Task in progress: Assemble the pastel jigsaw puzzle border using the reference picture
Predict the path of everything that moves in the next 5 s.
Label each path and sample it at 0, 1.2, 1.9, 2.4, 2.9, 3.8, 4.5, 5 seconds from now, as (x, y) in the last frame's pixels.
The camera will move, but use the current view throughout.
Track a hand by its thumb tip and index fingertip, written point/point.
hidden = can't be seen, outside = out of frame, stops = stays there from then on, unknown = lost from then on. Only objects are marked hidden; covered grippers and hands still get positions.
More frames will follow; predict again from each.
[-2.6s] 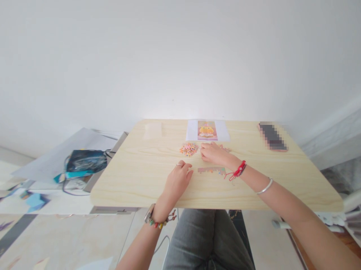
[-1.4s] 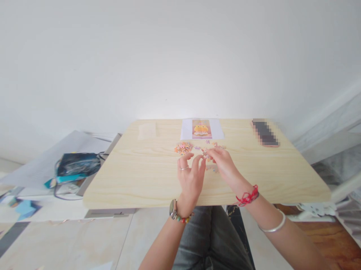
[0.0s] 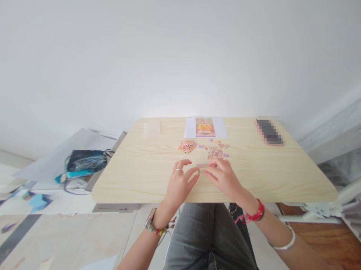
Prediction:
left hand: (196, 174)/(199, 170) (194, 171)/(198, 172) (194, 170)/(198, 171) (195, 171)/(198, 168) (196, 170)/(198, 166) (192, 168)/(193, 161) (188, 171)/(190, 165) (188, 172)/(190, 166)
right hand: (207, 171)/(205, 174) (203, 169)/(202, 172) (204, 170)/(203, 173) (226, 171)/(221, 166) (225, 169)/(221, 165) (229, 148)/(227, 147) (233, 150)/(232, 153) (231, 153)/(232, 153)

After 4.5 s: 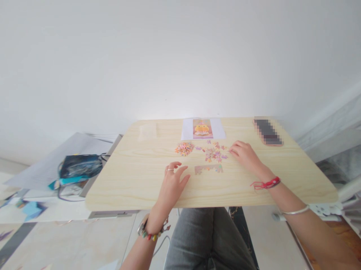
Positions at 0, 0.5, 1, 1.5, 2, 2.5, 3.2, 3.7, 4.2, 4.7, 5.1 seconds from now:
small pinkish jigsaw piece: hidden hidden hidden (212, 149) (213, 160) (201, 178) (195, 177) (197, 177) stops
left hand: (186, 174)/(188, 168) (186, 175)/(188, 169) (189, 172)/(191, 167) (187, 174)/(189, 169) (187, 174)/(189, 169) (188, 175)/(193, 170) (190, 177)/(195, 175) (191, 179)/(196, 177) (194, 178)/(197, 173) (195, 177)/(198, 176) (195, 177)/(198, 171)
right hand: (232, 151)/(230, 154) (230, 154)/(230, 155) (217, 152)/(216, 151) (210, 154)/(211, 153) (215, 163)/(212, 161) (201, 180)/(205, 178) (198, 178)/(202, 178) (200, 179)/(201, 179) (202, 179)/(200, 181) (202, 178)/(200, 179) (203, 176)/(201, 177)

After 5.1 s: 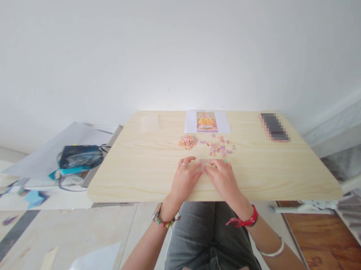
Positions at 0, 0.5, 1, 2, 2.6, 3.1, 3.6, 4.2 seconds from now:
small greenish jigsaw piece: hidden hidden hidden hidden (217, 141) (225, 151) (231, 172) (229, 170)
left hand: (199, 171)/(201, 165) (198, 171)/(201, 165) (195, 170)/(197, 163) (190, 170)/(192, 164) stops
right hand: (207, 170)/(205, 171) (208, 170)/(206, 172) (238, 152)/(236, 147) (234, 157)/(233, 156) (217, 144)/(220, 147) (225, 152)/(227, 152) (235, 174)/(231, 172) (231, 172)/(232, 174)

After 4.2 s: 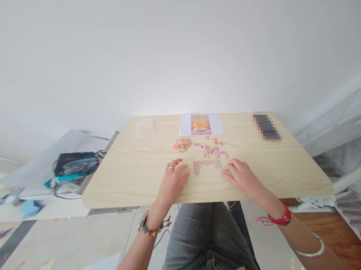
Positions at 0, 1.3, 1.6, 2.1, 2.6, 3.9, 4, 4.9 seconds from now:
small multicolored jigsaw piece: hidden hidden hidden hidden hidden (228, 162) (228, 161) (223, 170)
left hand: (186, 173)/(188, 167) (191, 170)/(193, 165) (192, 172)/(193, 162) (192, 170)/(194, 163) (192, 169)/(195, 163) (186, 174)/(188, 165) (186, 174)/(188, 165) (190, 174)/(192, 166)
right hand: (225, 173)/(226, 175) (222, 172)/(219, 172) (223, 171)/(217, 161) (222, 170)/(218, 163) (222, 169)/(217, 163) (230, 164)/(228, 163) (230, 163)/(229, 161) (225, 172)/(226, 173)

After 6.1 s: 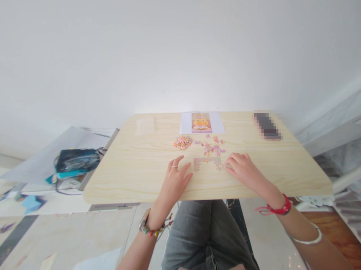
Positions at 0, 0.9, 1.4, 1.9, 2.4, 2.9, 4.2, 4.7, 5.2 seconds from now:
small multicolored jigsaw piece: (225, 165) (229, 159) (229, 161) (231, 160) (231, 161) (212, 170) (197, 173) stops
left hand: (189, 173)/(191, 165) (189, 172)/(191, 164) (199, 174)/(201, 167) (229, 164)/(228, 163) (226, 160)/(227, 162) (206, 172)/(207, 172) (193, 172)/(194, 172) (192, 173)/(195, 171) (194, 174)/(195, 161)
right hand: (228, 166)/(228, 168) (231, 159)/(229, 158) (232, 153)/(234, 158) (233, 158)/(233, 162) (232, 162)/(232, 163) (213, 172)/(212, 170) (199, 173)/(199, 175) (199, 173)/(199, 176) (220, 167)/(216, 161)

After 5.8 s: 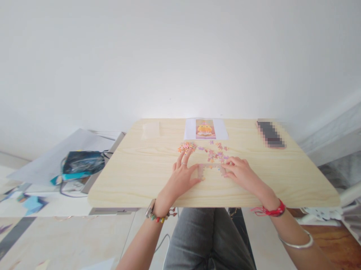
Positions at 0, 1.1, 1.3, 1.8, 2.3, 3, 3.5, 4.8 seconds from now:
small purple jigsaw piece: hidden hidden hidden (215, 155) (209, 156) (211, 160) (217, 166) (223, 178)
left hand: (198, 180)/(199, 169) (193, 177)/(193, 165) (195, 176)/(195, 164) (197, 174)/(196, 165) (208, 162)/(209, 161) (212, 162)/(214, 166) (214, 164)/(216, 168) (220, 178)/(220, 180)
right hand: (225, 173)/(222, 172) (215, 155)/(216, 157) (214, 155)/(214, 155) (216, 153)/(217, 158) (218, 161)/(213, 162) (213, 165)/(209, 162) (220, 168)/(216, 167) (227, 179)/(225, 179)

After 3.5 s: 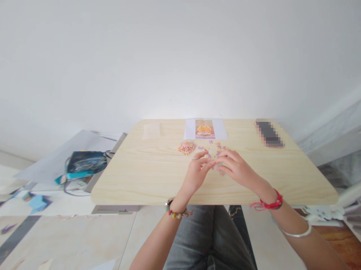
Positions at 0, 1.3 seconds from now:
small purple jigsaw piece: (215, 164) (222, 176)
left hand: (213, 163)/(215, 167) (219, 176)/(219, 178)
right hand: (218, 166)/(214, 165) (226, 178)/(224, 178)

